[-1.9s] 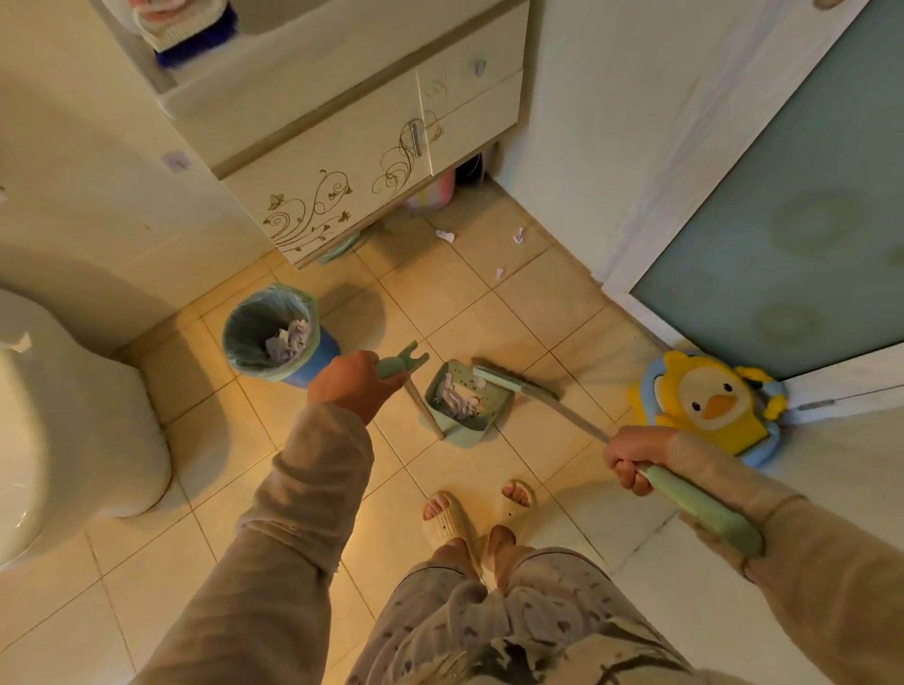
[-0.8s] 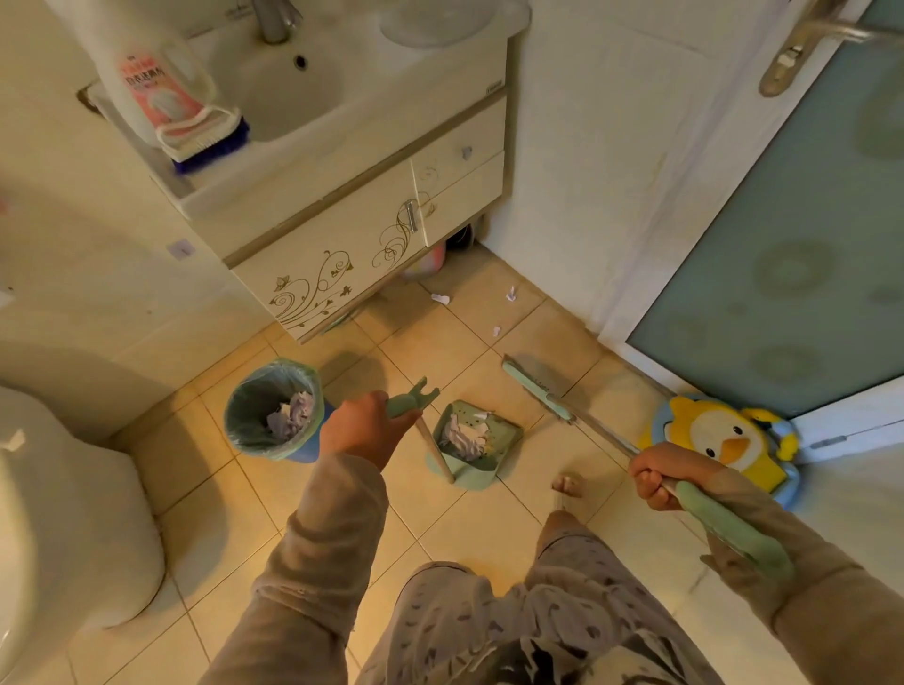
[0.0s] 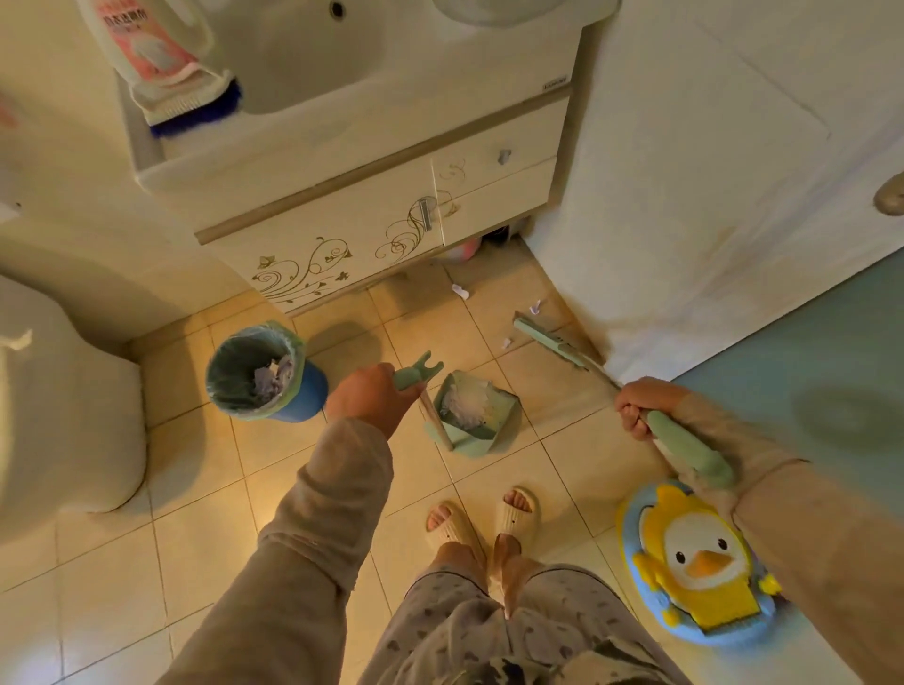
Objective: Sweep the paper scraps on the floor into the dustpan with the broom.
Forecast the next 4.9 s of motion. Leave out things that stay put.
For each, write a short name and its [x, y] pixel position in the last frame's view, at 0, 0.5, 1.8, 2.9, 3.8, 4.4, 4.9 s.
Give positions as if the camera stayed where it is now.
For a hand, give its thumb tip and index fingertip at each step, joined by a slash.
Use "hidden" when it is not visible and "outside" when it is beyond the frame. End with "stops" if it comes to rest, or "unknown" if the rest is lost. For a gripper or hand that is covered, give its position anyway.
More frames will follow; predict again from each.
green broom with metal shaft: [602, 374] [573, 425] [547, 393] [473, 276] [500, 349] [479, 347] [518, 411]
green long-handled dustpan: [472, 415] [466, 403] [436, 400] [401, 380] [398, 397] [386, 386] [385, 408]
pile of white paper scraps: [465, 405] [459, 394] [426, 394] [392, 374] [389, 390] [378, 379] [381, 400]
white paper scrap: [460, 291] [460, 291] [460, 291] [418, 265] [411, 288] [390, 324] [372, 357]
left hand: [422, 374]/[391, 385] [422, 354]/[392, 366] [378, 363]/[350, 375] [344, 380]/[323, 401] [344, 363]/[320, 378] stops
right hand: [626, 406]/[635, 403] [622, 475]/[616, 475] [576, 433]/[577, 431] [482, 297]/[485, 295] [535, 370]/[532, 362] [509, 384]/[508, 393] [573, 451]/[567, 448]

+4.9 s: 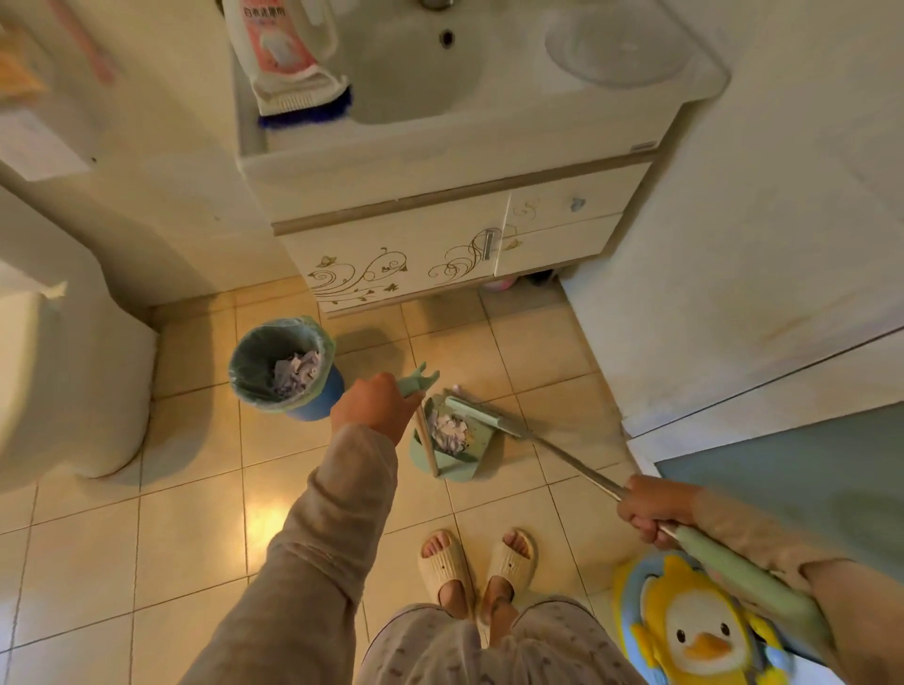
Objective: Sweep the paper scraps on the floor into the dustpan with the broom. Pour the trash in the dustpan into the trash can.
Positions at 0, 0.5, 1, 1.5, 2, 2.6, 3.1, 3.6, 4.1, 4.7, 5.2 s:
green broom with metal shaft: [583, 469] [532, 450] [571, 488] [563, 441] [552, 446] [480, 490] [459, 538] [472, 531] [493, 522] [504, 516] [499, 515]
green long-handled dustpan: [452, 441] [446, 443] [439, 457] [470, 461] [472, 495] [360, 644] [156, 672] [210, 490] [280, 429] [293, 435] [290, 417]
pile of white paper scraps: [449, 432] [447, 426] [453, 439] [446, 437] [431, 445] [344, 524] [171, 512] [216, 381] [277, 379] [282, 382] [297, 381]
left hand: [419, 384]/[387, 392] [419, 388]/[390, 399] [417, 395]/[390, 404] [433, 457]/[406, 484] [474, 580]/[464, 601] outside outside [362, 639]/[315, 648] [388, 682]/[371, 671] [343, 635]/[316, 625] [372, 678]/[354, 654]
right hand: [637, 522]/[637, 518] [562, 494]/[557, 490] [610, 529]/[612, 522] [601, 472]/[599, 469] [589, 468]/[591, 471] [512, 513]/[512, 522] [484, 556]/[492, 568] [490, 553]/[497, 562] [510, 543]/[518, 543] [524, 534]/[535, 533] [518, 532]/[526, 532]

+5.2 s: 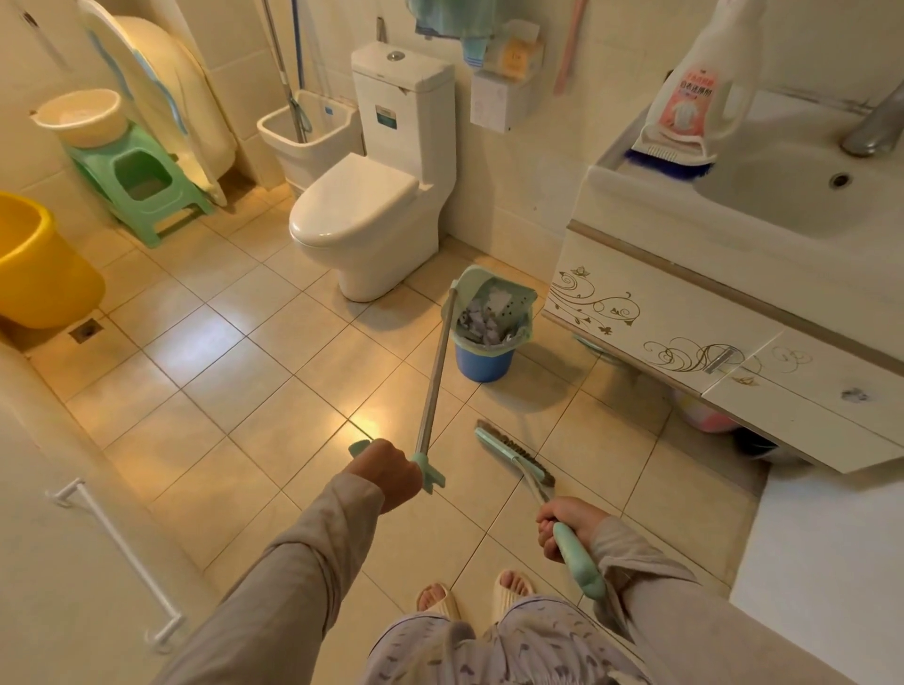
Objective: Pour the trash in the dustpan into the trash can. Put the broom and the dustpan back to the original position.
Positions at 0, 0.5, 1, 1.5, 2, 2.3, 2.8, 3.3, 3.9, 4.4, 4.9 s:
green broom with metal shaft: [541, 494] [540, 487] [532, 487] [525, 486] [522, 488] [520, 485] [495, 464] [459, 459] [425, 403] [337, 344] [268, 337]
green long-handled dustpan: [492, 302] [487, 291] [488, 301] [480, 285] [476, 297] [456, 285] [351, 324] [308, 470] [320, 452] [250, 407] [128, 376]
left hand: [392, 474]/[395, 454] [385, 406]/[387, 392] [401, 472]/[407, 451] [367, 444]/[384, 430] [389, 457]/[386, 444] [427, 427]/[399, 427] [320, 381]/[317, 421] [284, 474]/[272, 511] [278, 461]/[273, 491] [214, 456]/[221, 485] [89, 412]/[87, 438]
right hand: [540, 524]/[549, 519] [541, 517]/[548, 512] [527, 524]/[537, 525] [523, 526]/[531, 526] [517, 522]/[527, 521] [521, 520]/[529, 513] [495, 486]/[499, 481] [456, 493]/[455, 491] [427, 429]/[422, 422] [347, 358]/[344, 355] [276, 356]/[270, 351]

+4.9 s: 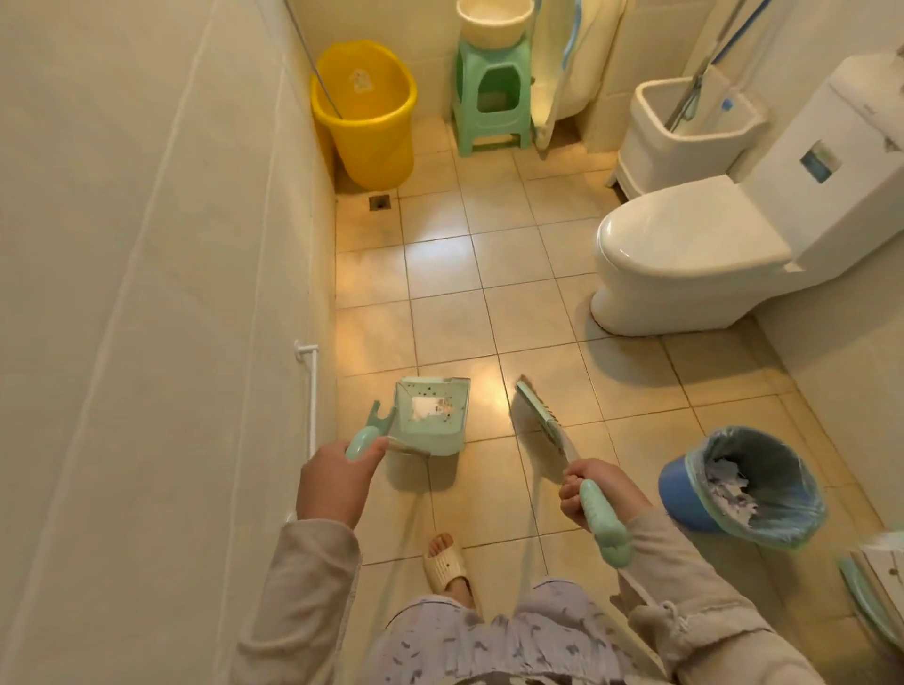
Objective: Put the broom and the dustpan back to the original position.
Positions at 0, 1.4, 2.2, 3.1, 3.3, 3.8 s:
green broom with metal shaft: [568, 449] [474, 127] [524, 51] [556, 26] [576, 33] outside
green long-handled dustpan: [429, 415] [397, 92] [466, 37] outside outside [631, 16]
left hand: [380, 428]/[368, 470] [372, 105]/[365, 108] [436, 28]/[426, 41] outside outside outside
right hand: [561, 475]/[562, 472] [475, 145]/[479, 127] [522, 66]/[529, 50] [546, 35]/[553, 22] [568, 45]/[571, 27] outside

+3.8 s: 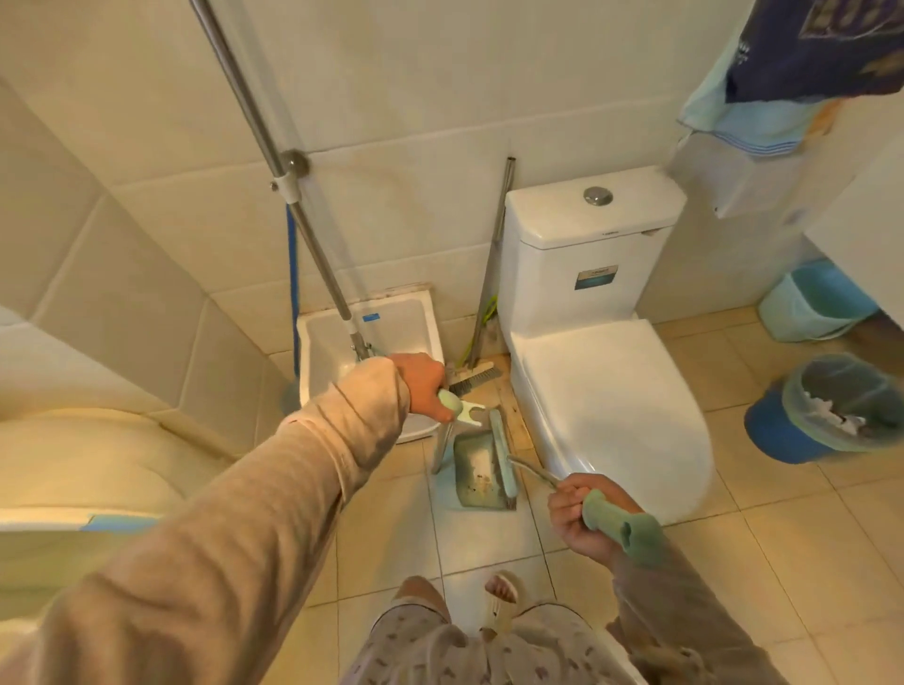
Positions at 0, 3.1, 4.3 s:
green broom with metal shaft: [545, 476] [493, 223] [484, 208]
green long-handled dustpan: [476, 469] [463, 282] [456, 281]
left hand: [455, 412]/[431, 403] [463, 203]/[464, 208] [443, 197]/[462, 187]
right hand: [550, 490]/[565, 484] [487, 221]/[487, 214] [491, 201]/[492, 211]

